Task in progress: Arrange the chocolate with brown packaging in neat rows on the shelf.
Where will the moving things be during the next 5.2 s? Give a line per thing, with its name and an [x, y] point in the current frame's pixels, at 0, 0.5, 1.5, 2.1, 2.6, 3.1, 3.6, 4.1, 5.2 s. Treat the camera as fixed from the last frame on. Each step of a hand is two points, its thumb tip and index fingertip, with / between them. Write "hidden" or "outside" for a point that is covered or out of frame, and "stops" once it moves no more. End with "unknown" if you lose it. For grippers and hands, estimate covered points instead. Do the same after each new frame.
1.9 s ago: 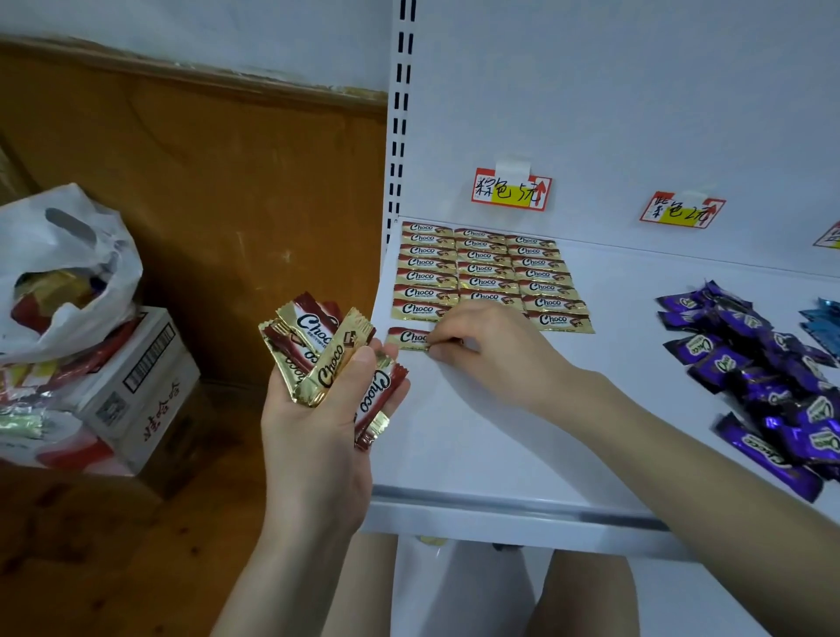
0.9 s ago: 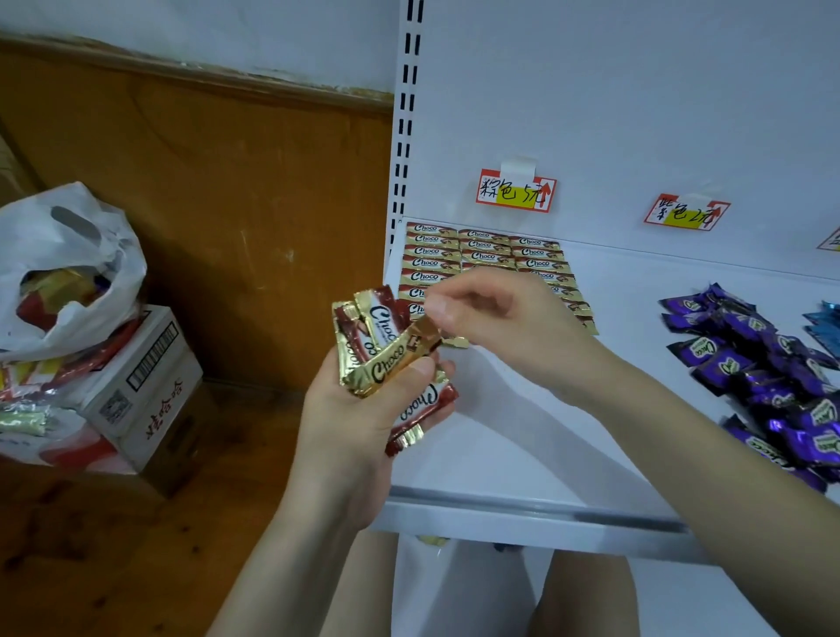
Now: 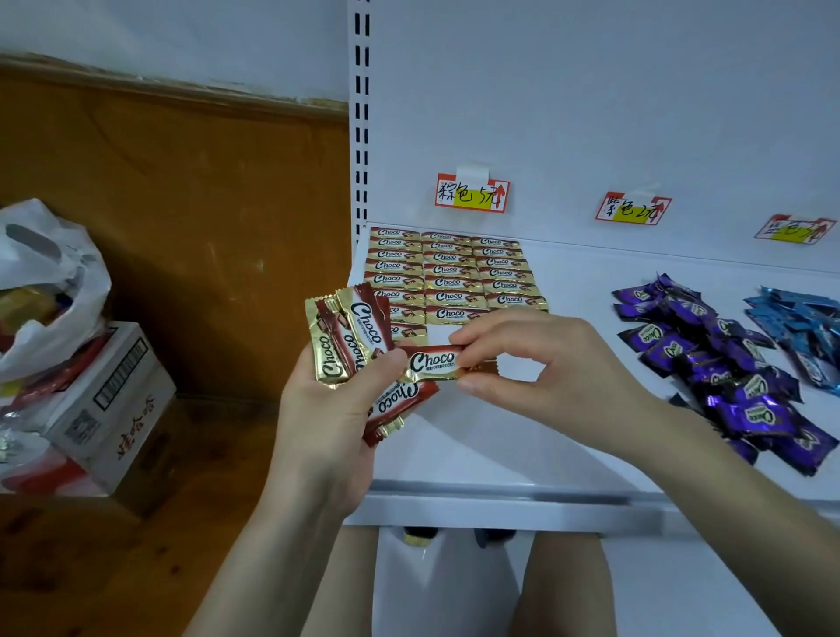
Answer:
bunch of brown and gold Choco bars: [362, 352] [355, 355] [373, 357] [434, 347] [460, 340] [468, 337] [456, 338] [444, 341] [417, 351]
brown and gold Choco bar: [446, 363] [469, 333] [459, 334] stops
brown and gold Choco bar: [370, 322] [353, 329] [377, 329] [529, 354] [508, 324] [532, 344] [530, 327] [523, 338] [521, 335]
left hand: [405, 348]/[383, 310] [399, 345]/[365, 321] [413, 353]/[394, 321] [484, 339]/[469, 303] [514, 333]/[475, 286] [509, 330]/[488, 298] [486, 318]/[458, 295] [474, 319]/[442, 296] [441, 319]/[420, 300]
right hand: [455, 378]/[447, 360] [481, 342]/[475, 334] [466, 331]/[461, 332] [507, 297]/[506, 294] [523, 340]/[529, 331] [541, 360]/[537, 331] [548, 334]/[536, 320] [535, 341]/[529, 336] [527, 336]/[512, 332]

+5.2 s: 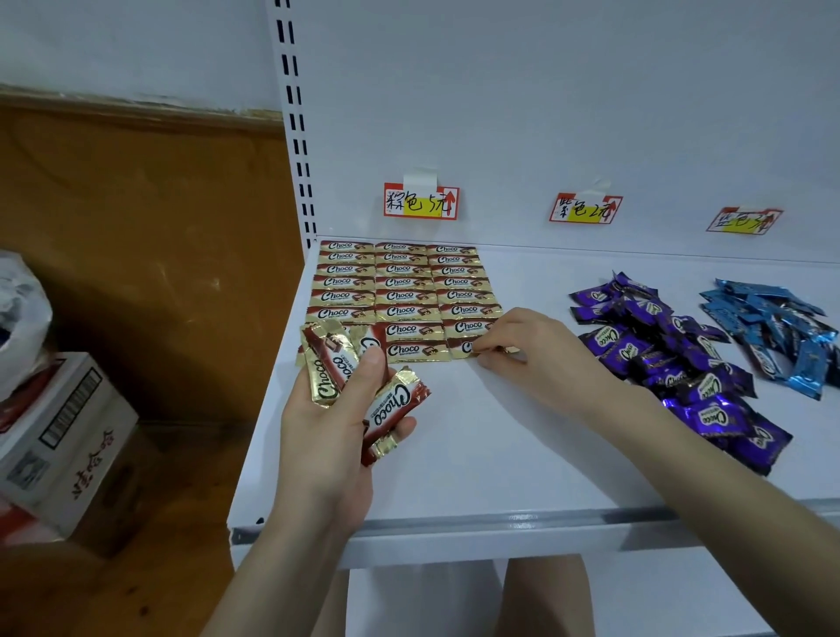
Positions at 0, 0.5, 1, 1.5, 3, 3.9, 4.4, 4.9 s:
bunch of brown and gold Choco bars: [354, 377] [304, 385] [236, 413] [179, 445] [272, 417] [290, 418] [291, 418] [279, 425]
brown and gold Choco bar: hidden [389, 375] [324, 401] [337, 392] [336, 382] stops
brown and gold Choco bar: hidden hidden hidden hidden [364, 374] [410, 373] stops
brown and gold Choco bar: hidden hidden hidden hidden [248, 401] [269, 405] [271, 402] [255, 408]
left hand: [375, 343]/[358, 322] [339, 362]/[335, 330] [289, 398]/[289, 364] [222, 428]/[230, 382] [317, 395]/[324, 357] [318, 398]/[319, 376] [319, 399]/[321, 371] [306, 402]/[305, 375]
right hand: [480, 348]/[465, 345] [396, 352]/[400, 360] [312, 448]/[334, 419] [340, 405]/[340, 399] [387, 335]/[393, 335] [420, 382]/[415, 366] [422, 384]/[415, 380] [396, 379]/[392, 367]

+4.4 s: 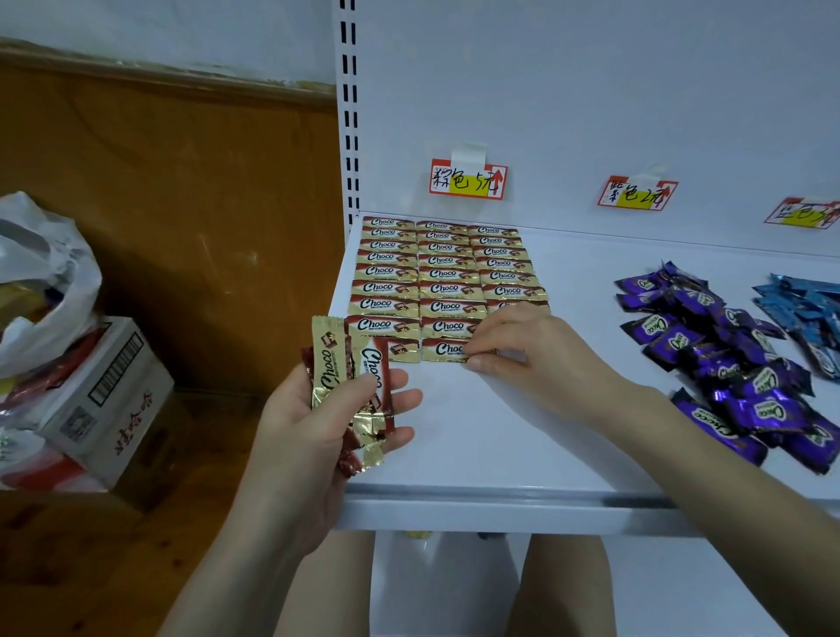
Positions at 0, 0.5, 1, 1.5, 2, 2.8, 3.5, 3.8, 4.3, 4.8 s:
bunch of brown and gold Choco bars: [348, 382] [337, 388] [323, 395] [328, 394] [349, 391] [455, 382] [431, 386] stops
brown and gold Choco bar: [373, 380] [362, 381] [351, 382] [355, 383] [372, 382] [513, 399] [539, 329] [530, 347] stops
brown and gold Choco bar: [329, 365] [315, 370] [300, 377] [305, 374] [325, 372] [455, 358] [432, 368] stops
left hand: [375, 366]/[377, 338] [362, 368]/[362, 342] [346, 370]/[345, 344] [353, 370]/[350, 344] [376, 369]/[373, 341] [493, 361]/[509, 344] [466, 363]/[469, 334] [468, 366]/[469, 339] stops
right hand: [468, 360]/[458, 357] [444, 353]/[438, 342] [407, 373]/[400, 360] [463, 357]/[459, 351] [470, 369]/[463, 360] [490, 365]/[506, 335] [554, 344]/[541, 325] [530, 360]/[520, 342] [535, 365]/[524, 359] [536, 363]/[524, 353]

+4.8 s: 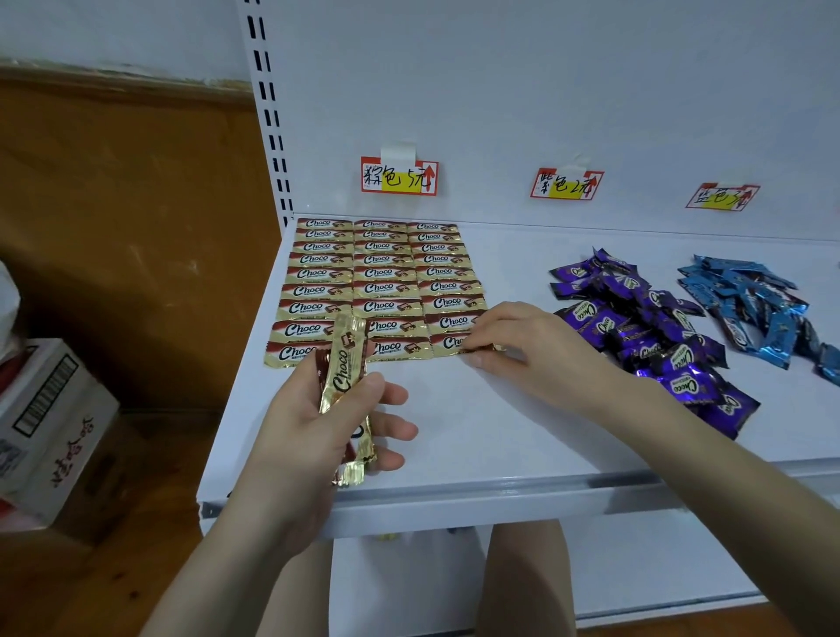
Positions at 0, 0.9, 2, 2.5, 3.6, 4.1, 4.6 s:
bunch of brown and gold Choco bars: [345, 390] [258, 432] [190, 458] [190, 458] [261, 452] [323, 446] [312, 446]
brown and gold Choco bar: [463, 343] hidden [446, 348] [446, 348] hidden hidden hidden
brown and gold Choco bar: [344, 369] [331, 412] [296, 383] [294, 382] hidden [308, 384] [308, 384]
brown and gold Choco bar: hidden hidden hidden hidden [297, 426] [399, 394] [400, 395]
left hand: [382, 365]/[382, 339] [312, 396]/[308, 364] [187, 390]/[213, 375] [186, 390]/[213, 372] [295, 404]/[318, 367] [365, 394]/[373, 366] [343, 391]/[350, 372]
right hand: [468, 356]/[458, 347] [375, 426]/[363, 413] [312, 393]/[307, 388] [324, 376]/[315, 366] [300, 363]/[295, 341] [411, 393]/[420, 374] [414, 411]/[404, 385]

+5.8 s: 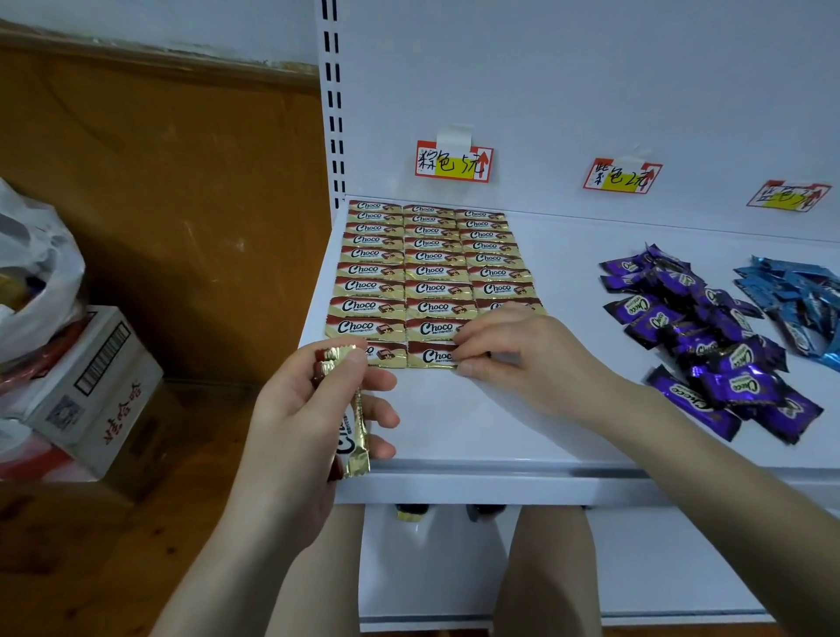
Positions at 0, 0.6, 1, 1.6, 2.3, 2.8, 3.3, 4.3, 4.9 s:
brown and gold Choco bar: [445, 356] [446, 354] [447, 354] [447, 354] [447, 354] [463, 354] [485, 354] stops
brown and gold Choco bar: hidden hidden hidden hidden hidden [484, 361] [565, 378] [544, 356] [533, 353]
brown and gold Choco bar: hidden hidden hidden hidden hidden [427, 380] [485, 399] [441, 390] [436, 397]
left hand: [365, 344]/[376, 332] [366, 347]/[377, 334] [350, 360]/[372, 332] [339, 365]/[367, 340] [358, 352]/[373, 320] [453, 332]/[451, 290] [518, 372]/[536, 370] [440, 350]/[454, 335] [433, 353]/[447, 341]
right hand: [455, 366]/[449, 361] [457, 362]/[448, 358] [458, 365]/[451, 359] [424, 346]/[428, 334] [427, 339]/[427, 324] [487, 365]/[494, 371] [558, 365]/[565, 336] [537, 377]/[525, 365] [525, 377]/[514, 358]

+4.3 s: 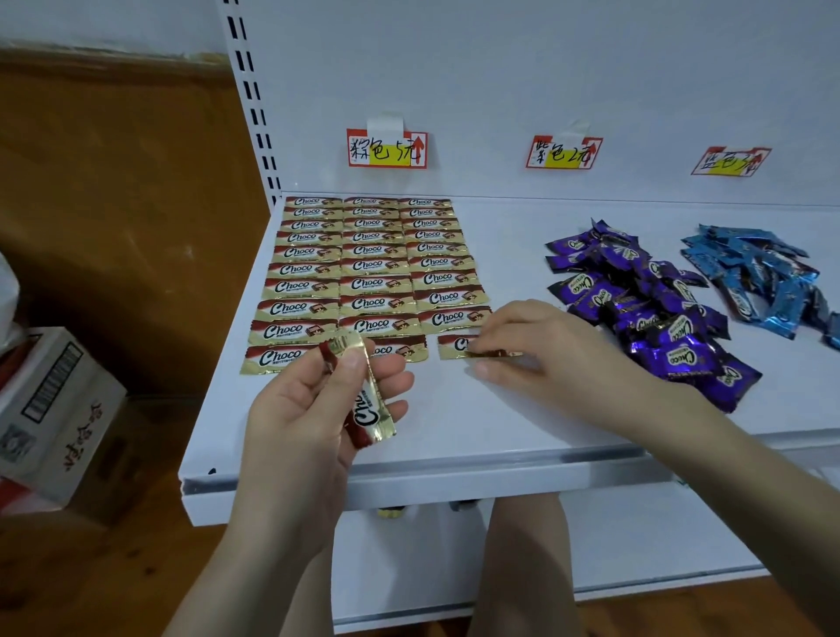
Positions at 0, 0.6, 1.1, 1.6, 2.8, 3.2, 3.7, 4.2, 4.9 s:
brown and gold Choco bar: [475, 345] [463, 342] [463, 343] hidden [429, 359] [429, 359] [429, 359] hidden hidden
brown and gold Choco bar: [360, 391] [357, 399] [357, 396] [335, 382] [253, 482] [261, 427] [291, 402] [272, 393] [275, 390]
left hand: [355, 349]/[371, 332] [351, 353]/[367, 339] [351, 352]/[361, 335] [322, 346]/[327, 301] [229, 426]/[233, 399] [211, 382]/[212, 363] [262, 466]/[264, 445] stops
right hand: [473, 367]/[464, 355] [461, 368]/[453, 348] [462, 370]/[453, 353] [352, 413]/[351, 406] [274, 441]/[292, 415] [240, 451]/[264, 407] [296, 406]/[300, 396] [278, 421]/[284, 393] [286, 413]/[286, 386]

